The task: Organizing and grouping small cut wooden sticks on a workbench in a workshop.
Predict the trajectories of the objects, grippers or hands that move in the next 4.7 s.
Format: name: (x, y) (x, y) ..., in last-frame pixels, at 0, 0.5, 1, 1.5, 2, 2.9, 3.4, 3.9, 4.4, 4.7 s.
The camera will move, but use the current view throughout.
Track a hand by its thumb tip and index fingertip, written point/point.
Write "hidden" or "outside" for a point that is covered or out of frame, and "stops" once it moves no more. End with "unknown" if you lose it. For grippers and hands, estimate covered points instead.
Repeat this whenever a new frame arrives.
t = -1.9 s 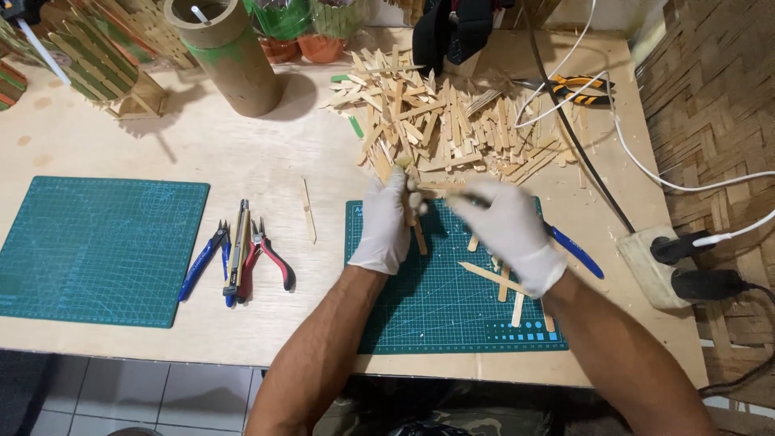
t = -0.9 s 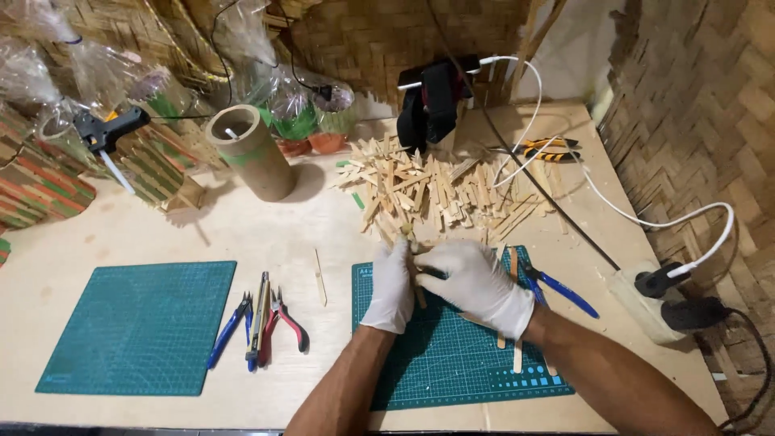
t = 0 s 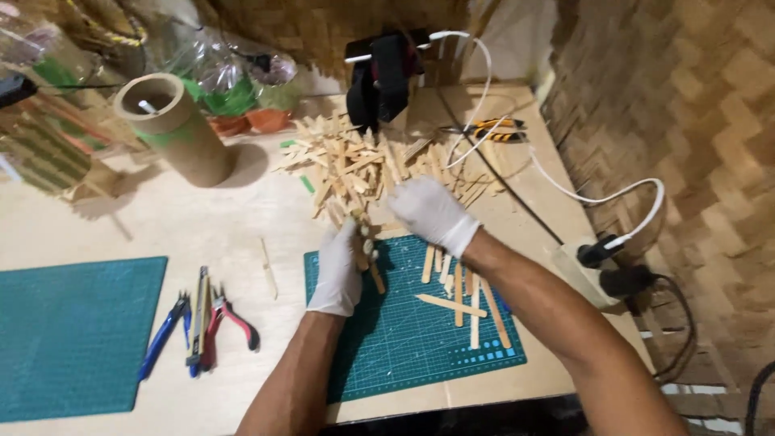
bundle of pointed wooden sticks: (348, 223) (358, 225) (348, 227) (349, 227) (348, 220) (339, 203) (347, 211) (353, 214) (344, 215) (344, 214)
few pale wooden sticks: hidden hidden hidden (396, 173) (396, 186) (386, 185) (377, 198) hidden hidden hidden
left hand: (357, 214)/(353, 218) (348, 209)/(363, 215) (354, 212)/(353, 213) (362, 215)/(359, 213) (374, 214)/(364, 211) (372, 190)/(359, 199) (379, 198)/(372, 215) (368, 194)/(372, 211) (360, 194)/(365, 206) (360, 202)/(357, 211)
right hand: (391, 205)/(396, 210) (395, 222)/(392, 222) (407, 216)/(409, 198) (405, 222)/(406, 205) (420, 200)/(422, 185) (397, 210)/(400, 199) (388, 218)/(393, 215) (381, 224)/(389, 219) (382, 234)/(379, 233) (428, 199)/(426, 182)

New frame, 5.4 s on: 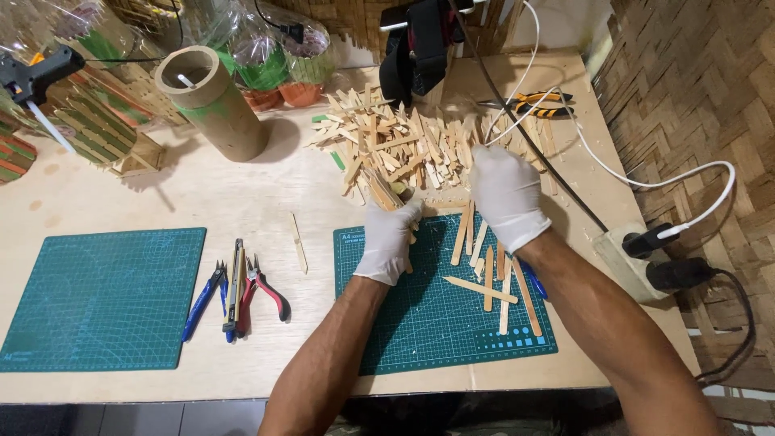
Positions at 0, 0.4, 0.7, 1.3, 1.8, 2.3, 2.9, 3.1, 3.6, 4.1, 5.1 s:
bundle of pointed wooden sticks: (384, 194) (389, 192) (387, 193) (386, 195) (389, 200) (377, 196) (372, 188) (375, 187) (354, 184) (353, 181) (364, 183)
small bunch of wooden sticks: (470, 145) (477, 140) (453, 149) (406, 190) (416, 184) hidden hidden hidden hidden hidden hidden
left hand: (426, 204)/(409, 187) (436, 196)/(415, 175) (432, 188)/(414, 178) (421, 175)/(403, 178) (414, 173)/(406, 170) (389, 175)/(395, 187) (391, 170)/(392, 189) (398, 173)/(395, 188) (376, 165)/(380, 182) (372, 165)/(377, 184) (388, 167)/(393, 189)
right hand: (480, 163)/(476, 163) (496, 157)/(491, 144) (477, 171)/(483, 154) (422, 209)/(430, 192) (430, 202)/(438, 190) (410, 231)/(408, 218) (468, 164)/(445, 147) (469, 151)/(442, 140) (459, 158)/(457, 162) (422, 185)/(423, 157) (448, 168)/(452, 166)

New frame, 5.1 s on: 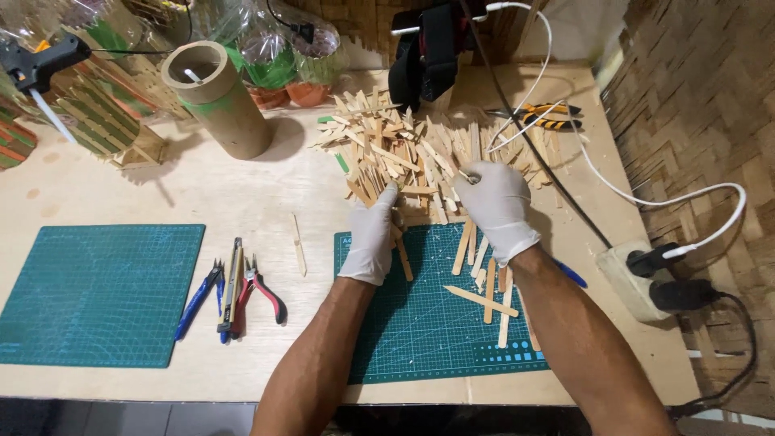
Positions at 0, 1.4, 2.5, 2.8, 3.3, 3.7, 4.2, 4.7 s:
bundle of pointed wooden sticks: (371, 188) (390, 199) (404, 202) (401, 200) (405, 200) (398, 197) (396, 199) (374, 186)
handful of pointed wooden sticks: (443, 161) (432, 182) (445, 173) (435, 177) (457, 170) (440, 181) (454, 176) (456, 173)
left hand: (395, 173)/(399, 195) (429, 196)/(420, 202) (443, 199)/(434, 208) (440, 204)/(430, 213) (442, 201)/(433, 212) (435, 198)/(426, 209) (440, 195)/(429, 203) (415, 188)/(399, 188)
right hand: (455, 176)/(459, 175) (432, 214)/(443, 194) (441, 203)/(452, 195) (435, 208)/(444, 205) (445, 202)/(453, 195) (437, 210)/(444, 199) (438, 204)/(444, 202) (443, 201)/(452, 198)

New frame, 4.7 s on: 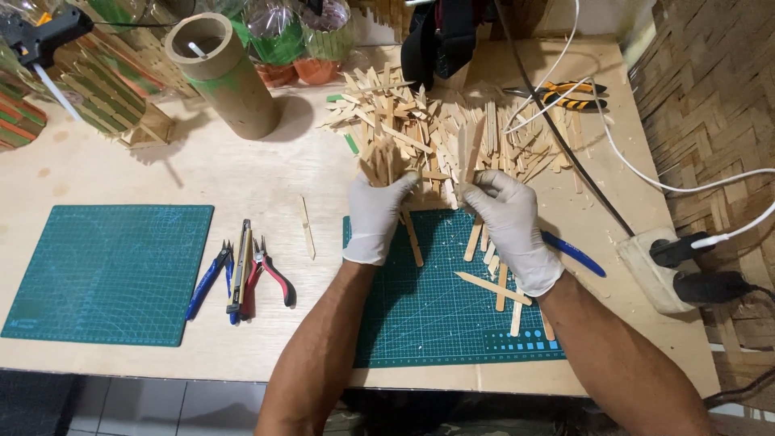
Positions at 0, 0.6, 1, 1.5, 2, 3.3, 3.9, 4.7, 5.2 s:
bundle of pointed wooden sticks: (381, 167) (410, 182) (429, 199) (380, 172) (388, 180) (367, 171) (378, 168) stops
handful of pointed wooden sticks: (467, 154) (479, 144) (459, 168) (489, 148) (450, 164) hidden hidden hidden hidden
flat wooden stick: hidden hidden hidden hidden hidden hidden (461, 145) (421, 171) (411, 165)
left hand: (424, 169)/(407, 169) (455, 196)/(439, 187) (457, 213)/(440, 212) (425, 163)/(410, 158) (423, 161)/(418, 178) (405, 158)/(393, 168) (413, 169)/(408, 190) (409, 160)/(401, 175) (413, 159)/(403, 167)
right hand: (453, 183)/(463, 181) (473, 172)/(476, 168) (468, 193)/(472, 187) (480, 170)/(479, 170) (446, 192)/(451, 193) (453, 192)/(463, 169) (484, 165)/(479, 161) (432, 188)/(436, 184) (422, 195)/(427, 187)

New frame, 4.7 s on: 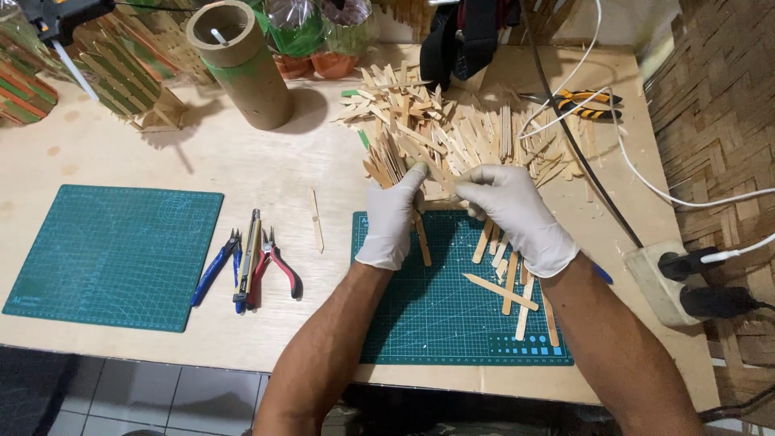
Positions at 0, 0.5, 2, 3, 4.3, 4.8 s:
bundle of pointed wooden sticks: (387, 165) (390, 163) (399, 167) (387, 163) (423, 177) (406, 170)
flat wooden stick: (438, 171) (429, 164) (417, 168) hidden hidden hidden
flat wooden stick: hidden hidden hidden (462, 152) (471, 121) (432, 149)
left hand: (427, 159)/(418, 173) (431, 158)/(420, 166) (429, 161)/(427, 160) (417, 154)/(412, 183) (466, 186)/(446, 190) (444, 170)/(428, 182)
right hand: (449, 188)/(453, 185) (438, 195)/(443, 187) (427, 190)/(437, 186) (478, 175)/(481, 173) (468, 154)/(481, 135) (436, 177)/(445, 166)

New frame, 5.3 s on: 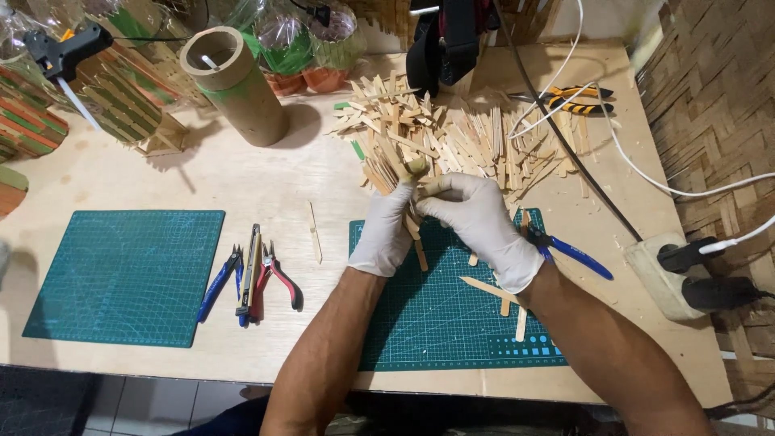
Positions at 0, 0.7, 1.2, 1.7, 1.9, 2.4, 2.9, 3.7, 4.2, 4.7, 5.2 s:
bundle of pointed wooden sticks: (390, 176) (413, 194) (417, 201) (408, 197) (398, 190) (391, 188) (393, 187) (377, 178) (401, 187) (384, 178) (390, 181)
left hand: (421, 167)/(419, 168) (410, 181)/(433, 180) (414, 188)/(432, 177) (411, 190)/(426, 183) (409, 184)/(418, 178) (404, 165)/(410, 173) (407, 169)/(416, 182) (407, 160)/(402, 190) (443, 179)/(429, 196) (422, 171)/(411, 179) (432, 169)/(415, 174)

